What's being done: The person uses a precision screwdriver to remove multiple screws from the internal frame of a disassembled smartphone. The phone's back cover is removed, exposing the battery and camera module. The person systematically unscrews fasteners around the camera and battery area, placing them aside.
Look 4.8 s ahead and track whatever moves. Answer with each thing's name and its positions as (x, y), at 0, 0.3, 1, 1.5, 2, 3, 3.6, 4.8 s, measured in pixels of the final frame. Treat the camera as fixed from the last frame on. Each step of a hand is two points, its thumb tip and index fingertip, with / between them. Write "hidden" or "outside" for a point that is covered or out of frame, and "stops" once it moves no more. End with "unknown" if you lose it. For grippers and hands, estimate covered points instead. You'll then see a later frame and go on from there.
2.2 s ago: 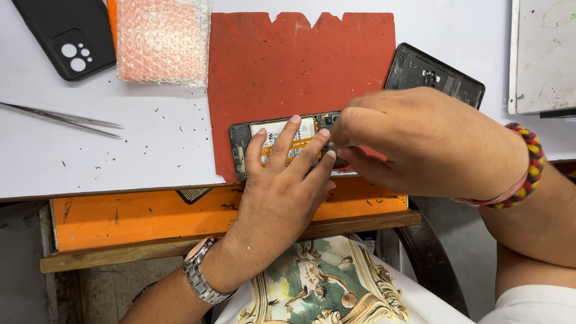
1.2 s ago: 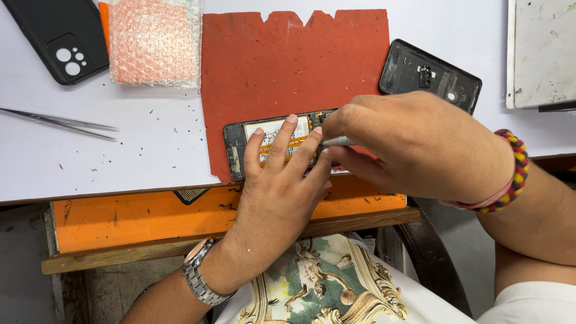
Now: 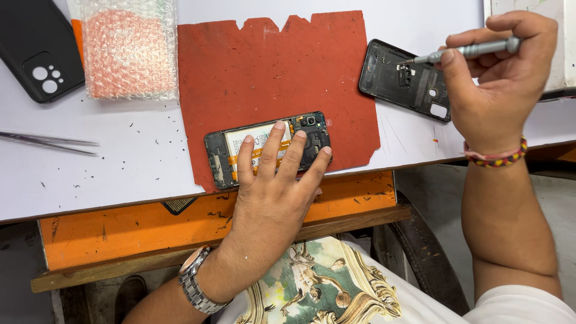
silver precision screwdriver: (466, 51) (467, 56) (413, 184) (408, 189) (393, 164) (365, 143) (341, 150) (351, 145)
left hand: (318, 188)/(326, 156) (326, 195)/(323, 153) (339, 197)/(338, 186) (331, 195)/(333, 188) (328, 179)/(325, 152) (310, 172)/(322, 155) (309, 177)/(323, 155) (305, 178)/(321, 155)
right hand: (453, 59)/(491, 37) (453, 58)/(490, 38) (416, 186)/(454, 162) (413, 195)/(449, 174) (394, 176)/(412, 156) (357, 159)/(374, 139) (348, 162)/(353, 142) (353, 160)/(351, 139)

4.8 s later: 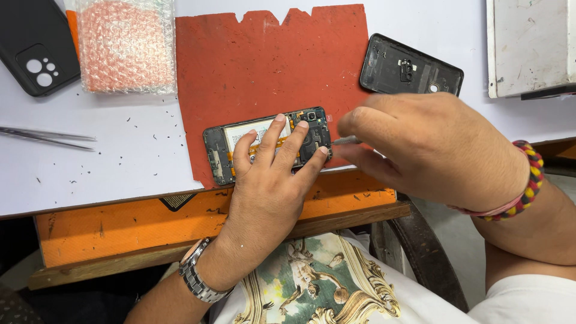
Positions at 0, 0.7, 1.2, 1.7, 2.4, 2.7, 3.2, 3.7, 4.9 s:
silver precision screwdriver: (353, 140) (470, 59) (452, 52) (419, 143) (409, 169) (407, 170) (401, 168) (397, 174) (386, 174)
left hand: (306, 174)/(322, 150) (302, 174)/(320, 152) (307, 176)/(320, 154) (333, 173)/(324, 146) (323, 177)/(321, 167) (324, 177)/(322, 168) (315, 174)/(315, 163) (321, 179)/(320, 166) (322, 179)/(320, 165)
right hand: (354, 155)/(353, 133) (453, 65)/(498, 33) (441, 52)/(478, 33) (411, 148)/(445, 120) (395, 176)/(426, 147) (394, 176)/(424, 149) (389, 175)/(415, 148) (384, 183)/(409, 155) (370, 181)/(393, 162)

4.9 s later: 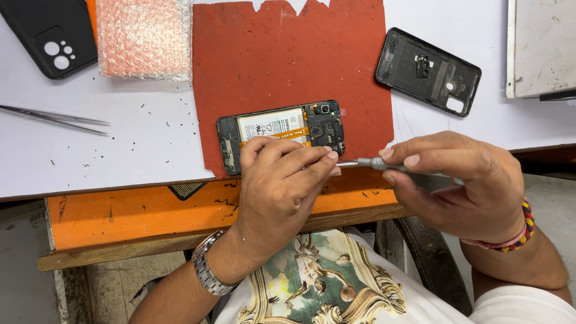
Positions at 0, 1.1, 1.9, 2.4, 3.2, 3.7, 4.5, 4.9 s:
silver precision screwdriver: (403, 168) (381, 150) (379, 147) (360, 151) (376, 151) (373, 178) (359, 178) (356, 159)
left hand: (335, 173)/(334, 158) (321, 170)/(324, 159) (315, 180)/(320, 169) (303, 184)/(306, 177) (305, 187)/(309, 177) (312, 176)/(311, 169) stops
right hand: (386, 175)/(413, 155) (376, 166)/(385, 144) (376, 169)/(380, 150) (371, 171)/(380, 159) (362, 167)/(374, 143) (368, 190)/(393, 177) (357, 191)/(379, 178) (357, 171)/(378, 160)

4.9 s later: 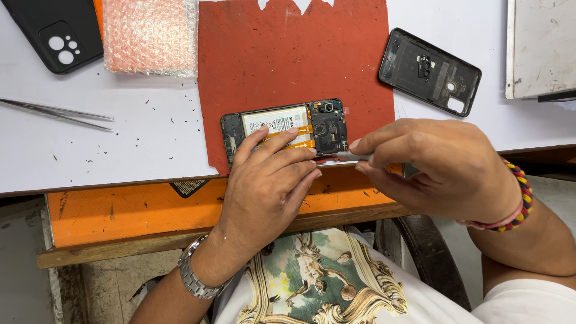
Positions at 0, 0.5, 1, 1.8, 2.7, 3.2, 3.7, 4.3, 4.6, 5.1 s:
silver precision screwdriver: (360, 157) (352, 153) (349, 153) (334, 154) (338, 153) (339, 153) (356, 162) (365, 169) stops
right hand: (361, 169)/(383, 157) (354, 167)/(368, 153) (346, 170)/(365, 154) (348, 170)/(347, 155) (337, 170)/(357, 154) (342, 174)/(358, 157) (359, 179)/(376, 165) (358, 186)/(386, 171) (357, 184)/(386, 169) (358, 181)/(390, 168)

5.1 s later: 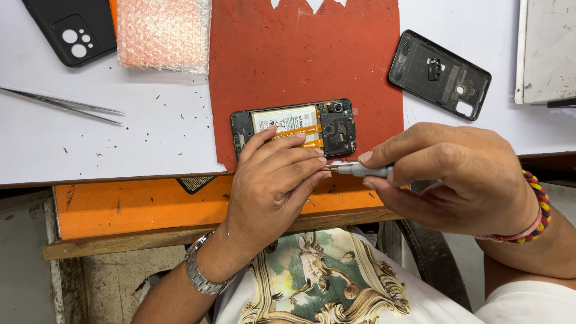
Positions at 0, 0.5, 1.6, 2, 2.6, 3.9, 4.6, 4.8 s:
silver precision screwdriver: (373, 170) (373, 170) (390, 114) (392, 109) (386, 115) (392, 107) (489, 64) (512, 69)
left hand: (324, 176)/(323, 167) (325, 176)/(323, 165) (325, 172)/(323, 148) (325, 175)/(323, 151) (268, 159)/(261, 148) outside (369, 273)/(369, 261) (297, 215)/(295, 205)
right hand: (368, 182)/(401, 170) (370, 183)/(400, 171) (382, 124)/(396, 110) (378, 122)/(390, 98) (380, 133)/(389, 108) (375, 129)/(383, 90) (472, 69)/(524, 32) (501, 72)/(551, 42)

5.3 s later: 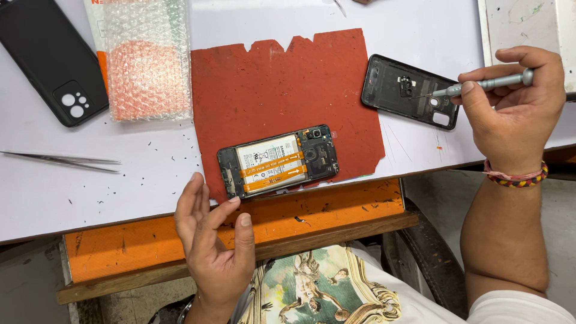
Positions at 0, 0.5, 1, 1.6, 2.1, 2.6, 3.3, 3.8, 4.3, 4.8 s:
silver precision screwdriver: (479, 86) (411, 133) (307, 178) (304, 187) (282, 178) (256, 175) hidden hidden hidden (466, 50)
left hand: (243, 216)/(240, 203) (232, 214)/(224, 195) (256, 217)/(247, 199) (254, 215)/(250, 204) (251, 207)/(188, 169) (243, 200)/(182, 166) (240, 198)/(184, 167) (241, 197)/(185, 168) (240, 198)/(194, 168) (240, 202)/(221, 180)
right hand: (472, 82)/(502, 63) (407, 130)/(433, 108) (308, 180)/(321, 153) (306, 193)/(315, 171) (277, 187)/(277, 169) (250, 184)/(246, 169) (229, 193)/(227, 181) (229, 186)/(242, 161) (219, 197)/(199, 179) (457, 62)/(502, 13)

